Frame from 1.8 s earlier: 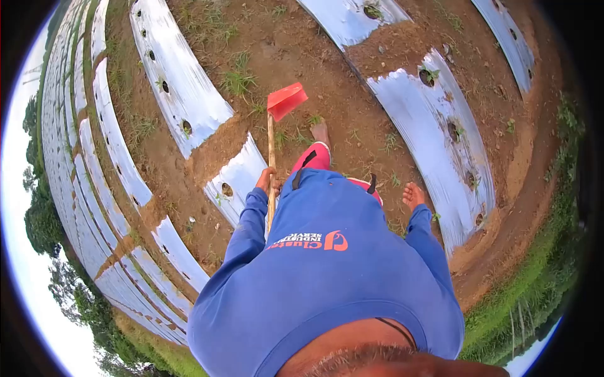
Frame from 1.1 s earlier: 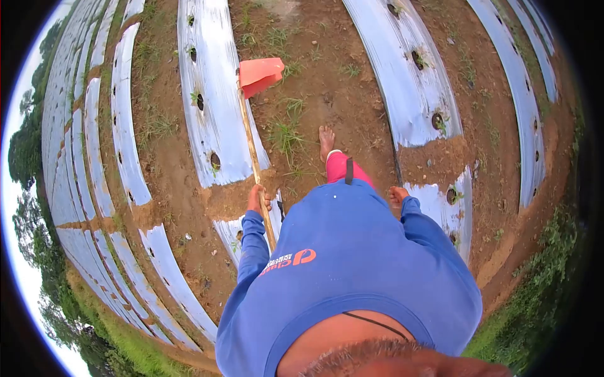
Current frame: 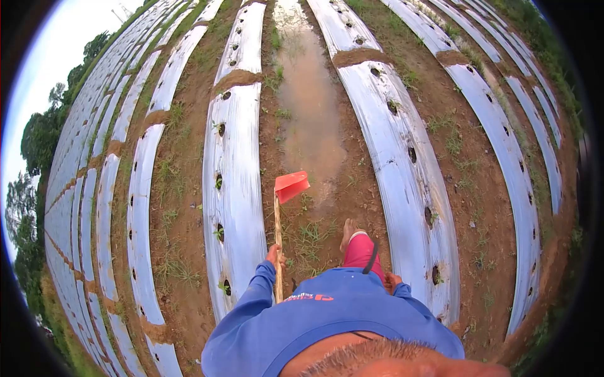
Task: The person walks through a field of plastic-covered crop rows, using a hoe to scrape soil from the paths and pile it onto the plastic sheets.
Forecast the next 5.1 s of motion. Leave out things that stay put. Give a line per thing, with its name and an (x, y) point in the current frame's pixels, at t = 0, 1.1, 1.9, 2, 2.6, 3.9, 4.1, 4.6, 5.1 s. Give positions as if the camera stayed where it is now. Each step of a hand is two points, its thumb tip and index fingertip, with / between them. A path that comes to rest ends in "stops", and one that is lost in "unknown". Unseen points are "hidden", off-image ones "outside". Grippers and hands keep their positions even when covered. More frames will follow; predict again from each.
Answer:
red scoop with long wooden handle: (278, 229) (268, 91) (283, 84) (286, 88) (304, 91) (424, 351) outside outside outside
left hand: (279, 246)/(282, 254) (267, 94)/(266, 99) (282, 87)/(281, 92) (284, 91)/(284, 95) (287, 99)/(289, 102) (422, 334)/(414, 337) (420, 371)/(414, 373) outside outside
right hand: (386, 274)/(385, 277) (361, 178)/(360, 183) (342, 130)/(340, 139) (338, 132)/(337, 141) (334, 170)/(330, 177) (294, 345)/(293, 340) (309, 352)/(308, 346) outside outside

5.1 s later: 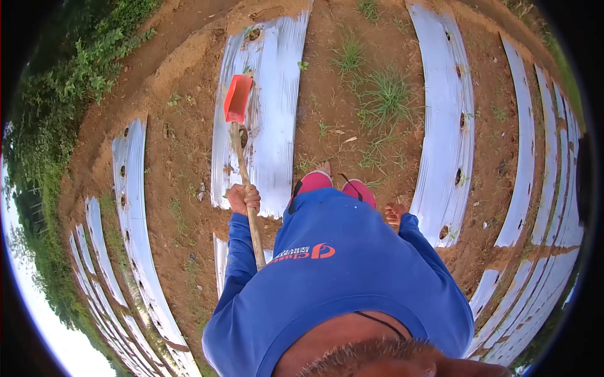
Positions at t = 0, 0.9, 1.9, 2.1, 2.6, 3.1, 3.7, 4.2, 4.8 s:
red scoop with long wooden handle: (243, 166) (244, 45) outside outside outside outside outside outside outside
left hand: (242, 187)/(250, 189) (243, 53)/(248, 55) outside outside outside outside outside outside outside
right hand: (389, 205)/(387, 209) (387, 42)/(386, 47) (402, 18)/(400, 23) (412, 19)/(410, 24) (439, 20)/(436, 21) (424, 8)/(420, 10) outside/(417, 1) outside outside

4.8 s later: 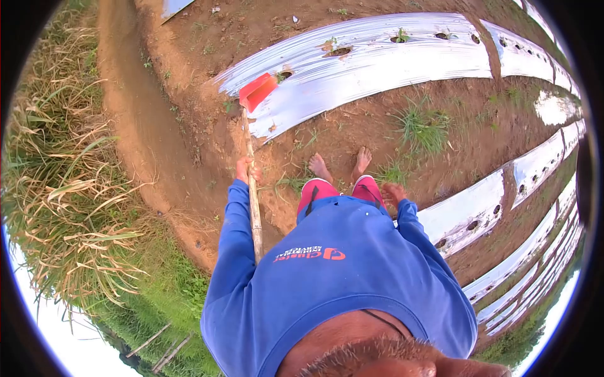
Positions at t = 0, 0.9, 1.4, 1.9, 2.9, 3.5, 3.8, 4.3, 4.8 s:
red scoop with long wooden handle: (251, 157) (400, 112) (518, 82) (549, 116) (559, 103) (564, 102) stops
left hand: (250, 158)/(253, 164) (395, 126)/(399, 130) (516, 84)/(516, 89) (548, 117)/(547, 119) (559, 102)/(558, 103) (564, 103)/(563, 104) stops
right hand: (386, 185)/(382, 187) (483, 167)/(479, 168) (512, 185)/(508, 185) (524, 176)/(523, 177) (546, 148)/(544, 148) (568, 137)/(566, 137) stops

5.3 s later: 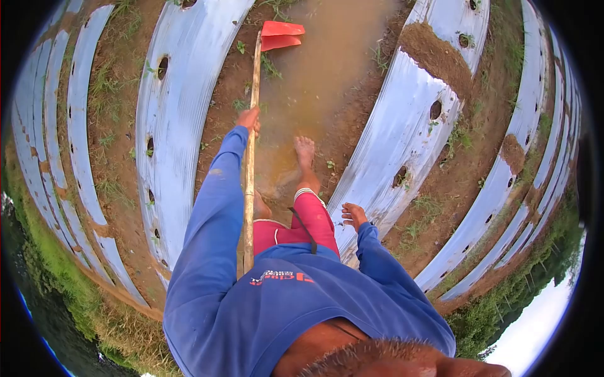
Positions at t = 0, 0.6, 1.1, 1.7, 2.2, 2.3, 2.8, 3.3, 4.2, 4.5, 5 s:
red scoop with long wooden handle: (255, 106) (286, 112) (292, 126) (257, 232) (223, 306) (219, 314) (215, 329) (206, 338) (194, 338) (192, 338) (188, 340)
left hand: (258, 108)/(258, 118) (291, 120)/(289, 127) (291, 140)/(290, 146) (268, 254)/(271, 252) (240, 315)/(241, 311) (236, 321)/(236, 318) (222, 332)/(221, 330) (211, 340)/(210, 339) (197, 340)/(196, 339) (196, 340)/(195, 339) (194, 344)/(193, 343)
right hand: (347, 204)/(344, 206) (348, 185)/(344, 188) (352, 186)/(349, 188) (328, 189)/(332, 190) (260, 225)/(269, 222) (247, 233)/(254, 230) (216, 261)/(220, 259) (171, 290)/(175, 287) (173, 308)/(175, 307) (174, 309)/(176, 308) (180, 312)/(181, 311)

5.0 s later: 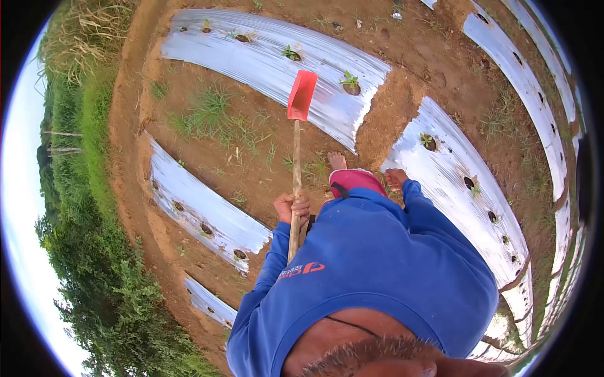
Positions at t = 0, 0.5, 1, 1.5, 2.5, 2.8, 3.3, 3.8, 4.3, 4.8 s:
red scoop with long wooden handle: (297, 168) (245, 139) (216, 123) (204, 119) (159, 95) (161, 82) (165, 75) (165, 76) (167, 73) (197, 116)
left hand: (291, 197)/(299, 196) (242, 155)/(248, 155) (213, 135)/(218, 136) (200, 130)/(205, 132) (156, 108)/(158, 108) (157, 93)/(160, 93) (160, 85)/(164, 85) (161, 85)/(163, 86) (163, 80)/(164, 82) (182, 138)/(184, 139)
right hand: (386, 171)/(386, 176) (363, 135)/(362, 140) (338, 142)/(338, 148) (304, 128)/(305, 133) (243, 80)/(245, 86) (245, 80)/(248, 84) (247, 78)/(249, 82) (237, 67)/(241, 72) (261, 92)/(262, 97) (290, 165)/(289, 172)

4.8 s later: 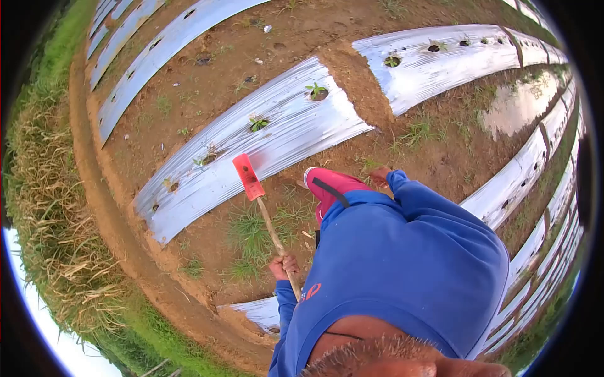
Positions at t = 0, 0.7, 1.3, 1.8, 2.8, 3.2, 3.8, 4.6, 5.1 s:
red scoop with long wooden handle: (271, 229) (427, 119) (501, 106) (531, 105) (538, 87) (536, 84) (530, 94) (543, 105) (533, 101)
left hand: (281, 258)/(284, 257) (419, 160)/(417, 162) (497, 114)/(495, 116) (530, 104)/(529, 105) (538, 86)/(537, 88) (536, 85)/(535, 86) (531, 96)/(528, 95) (541, 107)/(542, 109) (539, 120)/(539, 122)
right hand: (369, 174)/(375, 178) (463, 179)/(460, 179) (493, 195)/(491, 196) (525, 170)/(522, 169) (549, 154)/(546, 155) (554, 149)/(551, 150) (553, 146)/(550, 147) (547, 150)/(544, 151) (538, 129)/(536, 130)

